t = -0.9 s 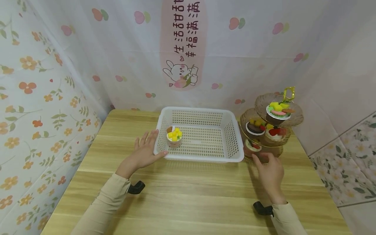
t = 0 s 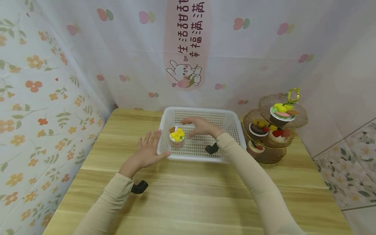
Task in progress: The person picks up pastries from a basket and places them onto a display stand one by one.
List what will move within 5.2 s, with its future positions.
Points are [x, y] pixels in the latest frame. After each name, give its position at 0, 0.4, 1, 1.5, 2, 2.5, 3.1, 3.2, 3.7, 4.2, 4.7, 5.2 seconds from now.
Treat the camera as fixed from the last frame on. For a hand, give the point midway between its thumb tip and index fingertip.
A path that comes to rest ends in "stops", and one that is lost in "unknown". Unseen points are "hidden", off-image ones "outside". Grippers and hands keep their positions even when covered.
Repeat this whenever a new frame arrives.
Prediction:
cupcake with yellow fruit topping: [177, 137] [177, 137] [178, 131] [195, 121] [247, 147] [277, 164] [276, 158] [275, 157] [274, 154] [269, 154] stops
right hand: [186, 130] [181, 137] [183, 131] [201, 123] [255, 150] [284, 168] [283, 162] [283, 162] [282, 158] [276, 156] stops

